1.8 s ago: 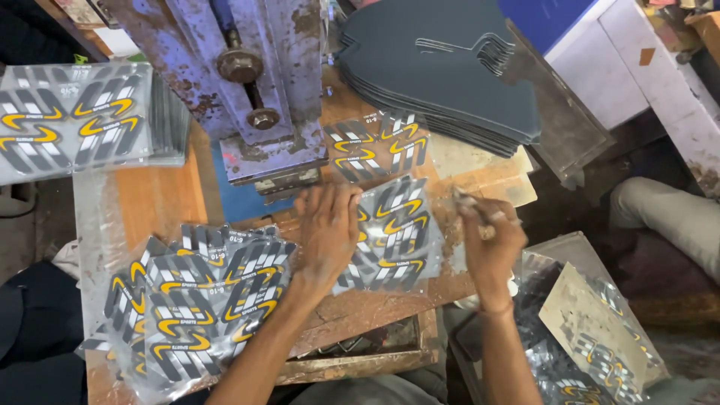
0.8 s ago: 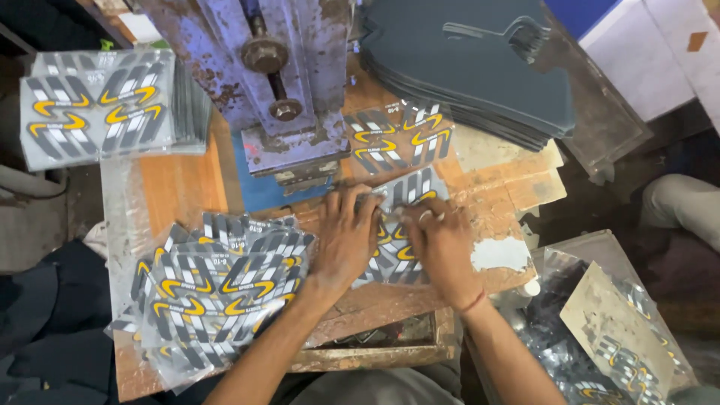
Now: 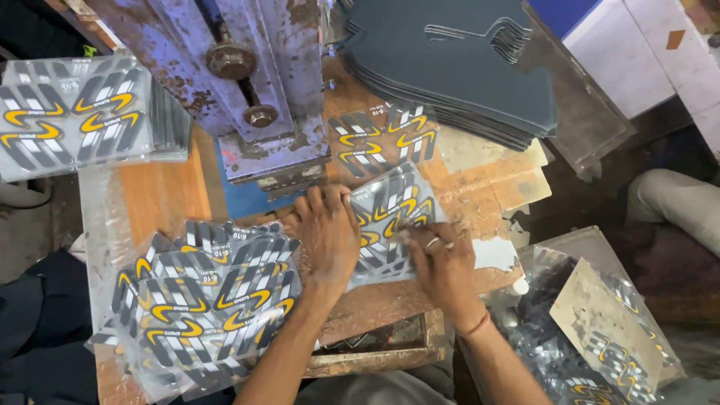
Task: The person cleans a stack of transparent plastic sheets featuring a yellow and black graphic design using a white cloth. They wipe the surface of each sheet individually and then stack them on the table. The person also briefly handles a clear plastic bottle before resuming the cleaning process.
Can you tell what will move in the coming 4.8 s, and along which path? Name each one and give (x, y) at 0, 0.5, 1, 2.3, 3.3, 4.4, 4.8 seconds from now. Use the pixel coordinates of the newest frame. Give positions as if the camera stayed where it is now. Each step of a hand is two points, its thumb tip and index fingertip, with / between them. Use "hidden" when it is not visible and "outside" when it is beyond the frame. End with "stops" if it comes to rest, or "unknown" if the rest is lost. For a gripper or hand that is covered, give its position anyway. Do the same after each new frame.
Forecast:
small dirty white cloth: (407, 234) (487, 228) (455, 235) (441, 172) (495, 239) (425, 192) (440, 253)
yellow and black printed plastic sheet: (377, 227) (377, 228) (224, 315) (218, 294) (218, 294) hidden hidden
yellow and black printed plastic sheet: hidden hidden (380, 224) (380, 224) (376, 291) (218, 308) (218, 308)
left hand: (350, 200)/(343, 195) (347, 212)/(345, 205) (350, 238)/(332, 188) (359, 209)/(357, 195) (376, 303)/(379, 299) (371, 222)/(367, 206) (356, 214)/(353, 193)
right hand: (414, 241)/(409, 230) (486, 233)/(494, 224) (457, 243)/(459, 229) (441, 179)/(438, 176) (489, 243)/(497, 237) (418, 195)/(415, 193) (451, 259)/(444, 252)

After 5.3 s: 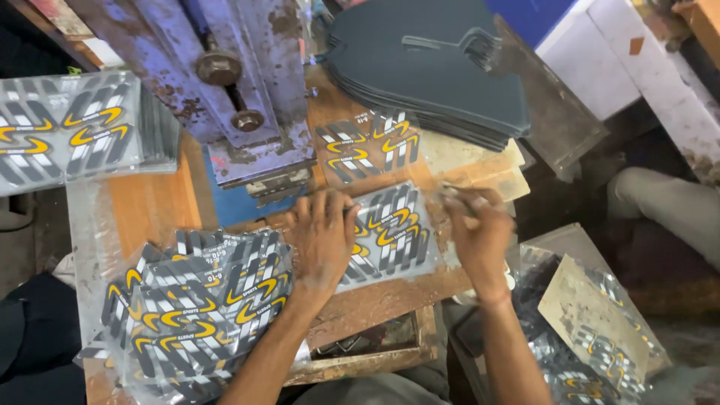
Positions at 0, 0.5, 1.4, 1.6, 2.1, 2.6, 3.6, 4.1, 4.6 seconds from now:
small dirty white cloth: (459, 199) (463, 243) (432, 231) (417, 240) (487, 219) (456, 243) (440, 195) (442, 204) (491, 236)
yellow and black printed plastic sheet: (371, 236) (230, 320) (209, 296) (209, 296) (209, 296) hidden hidden hidden hidden
yellow and black printed plastic sheet: hidden (371, 234) (371, 234) (371, 234) (376, 293) (241, 305) (213, 303) stops
left hand: (359, 208)/(346, 202) (298, 256)/(288, 218) (359, 215)/(357, 194) (361, 217)/(360, 204) (359, 264)/(364, 258) (230, 272)/(228, 256) (357, 218)/(356, 195) (360, 217)/(358, 210) (356, 218)/(366, 207)
right hand: (448, 201)/(450, 191) (469, 251)/(468, 242) (442, 244)/(441, 241) (418, 246)/(416, 232) (487, 224)/(493, 219) (465, 252)/(468, 239) (436, 203)/(436, 199) (453, 198)/(450, 190) (488, 239)/(493, 235)

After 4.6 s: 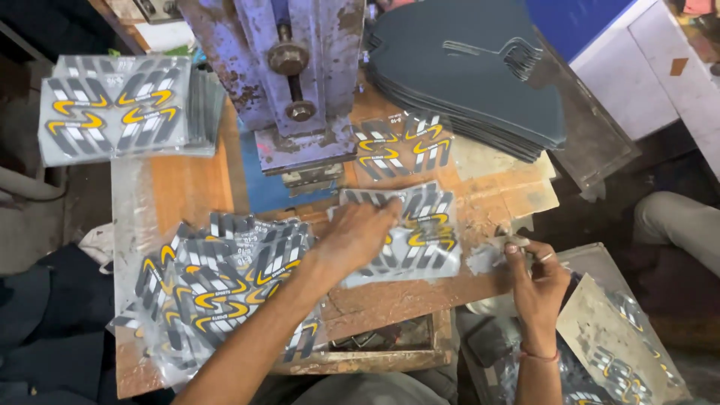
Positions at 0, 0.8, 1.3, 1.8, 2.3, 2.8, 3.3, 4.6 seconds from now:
small dirty white cloth: (514, 244) (496, 212) stops
stack of yellow and black printed plastic sheets: (219, 295) (219, 295) (211, 300) (207, 297) (201, 304) (201, 307) (172, 315) (112, 288)
yellow and black printed plastic sheet: (399, 236) (246, 318) hidden hidden hidden hidden hidden hidden
left hand: (379, 219)/(390, 208) (234, 276)/(244, 259) (150, 267)/(107, 246) (173, 270)/(134, 241) (95, 260)/(111, 266) (172, 300)/(172, 275) (169, 316)/(144, 313) (156, 302)/(82, 282)
right hand: (511, 248)/(516, 244) (470, 268)/(490, 245) (302, 326)/(325, 269) (291, 329)/(317, 272) (283, 329)/(307, 278) (331, 305)/(345, 268) (269, 320)/(296, 314) (266, 257)/(283, 217)

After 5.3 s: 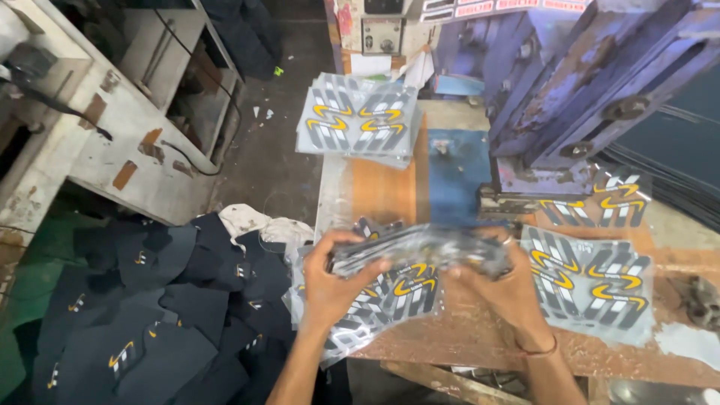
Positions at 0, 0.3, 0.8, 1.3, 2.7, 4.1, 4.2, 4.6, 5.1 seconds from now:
stack of yellow and black printed plastic sheets: (419, 250) (425, 261) (459, 282) (432, 315) (434, 341) (375, 298) (380, 291) (412, 264) (416, 293)
left hand: (385, 264)/(362, 243) (400, 277)/(378, 247) (427, 296)/(396, 273) (415, 345)/(386, 326) (403, 358)/(357, 306) (337, 294)/(298, 259) (345, 286)/(311, 247) (371, 304)/(348, 252) (351, 316)/(349, 279)
right hand: (453, 272)/(469, 238) (447, 267)/(459, 244) (477, 285)/(497, 270) (461, 324)/(462, 302) (486, 336)/(485, 309) (403, 284)/(419, 239) (410, 290)/(427, 245) (445, 290)/(472, 232) (463, 323)/(464, 265)

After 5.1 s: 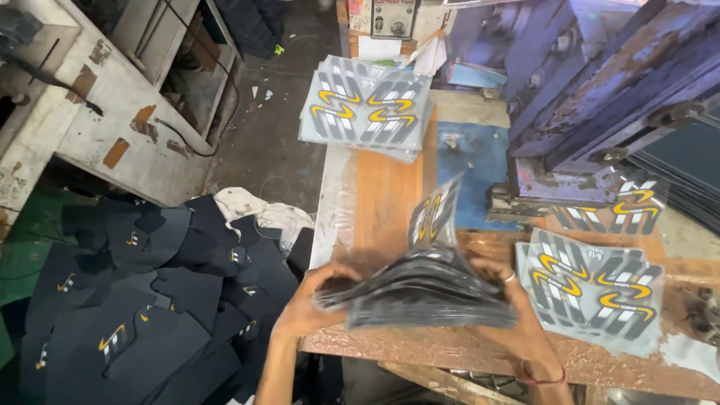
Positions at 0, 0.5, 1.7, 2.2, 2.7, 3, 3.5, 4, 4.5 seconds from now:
stack of yellow and black printed plastic sheets: (422, 292) (408, 285) (415, 275) (420, 303) (420, 289) (425, 297) (429, 290) (425, 275) (427, 291)
left hand: (355, 312)/(354, 274) (360, 310)/(342, 231) (343, 262)/(354, 257) (348, 324)/(328, 215) (380, 338)/(336, 229) (367, 326)/(337, 230) (380, 316)/(366, 249) (393, 287)/(380, 215) (407, 308)/(371, 247)
right hand: (469, 325)/(473, 267) (459, 324)/(464, 261) (446, 307)/(459, 275) (456, 336)/(462, 277) (448, 309)/(458, 286) (453, 319)/(461, 288) (474, 311)/(486, 267) (459, 315)/(471, 281) (449, 320)/(488, 264)

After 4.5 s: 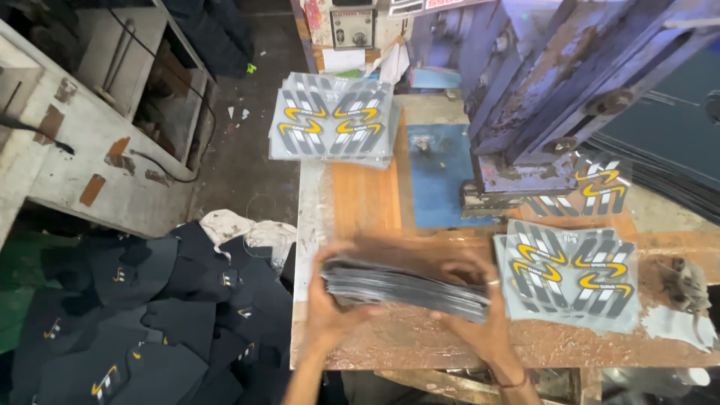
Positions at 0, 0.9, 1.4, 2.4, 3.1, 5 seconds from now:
stack of yellow and black printed plastic sheets: (405, 288) (409, 294) (403, 294) (407, 294) (360, 212) (355, 208)
left hand: (385, 308)/(346, 251) (394, 314)/(336, 250) (388, 312)/(350, 267) (390, 323)/(358, 290) (335, 215)/(329, 216) unknown
right hand: (430, 313)/(461, 254) (441, 314)/(494, 246) (439, 312)/(443, 263) (437, 316)/(454, 264) (385, 206)/(410, 201) (571, 353)/(626, 289)

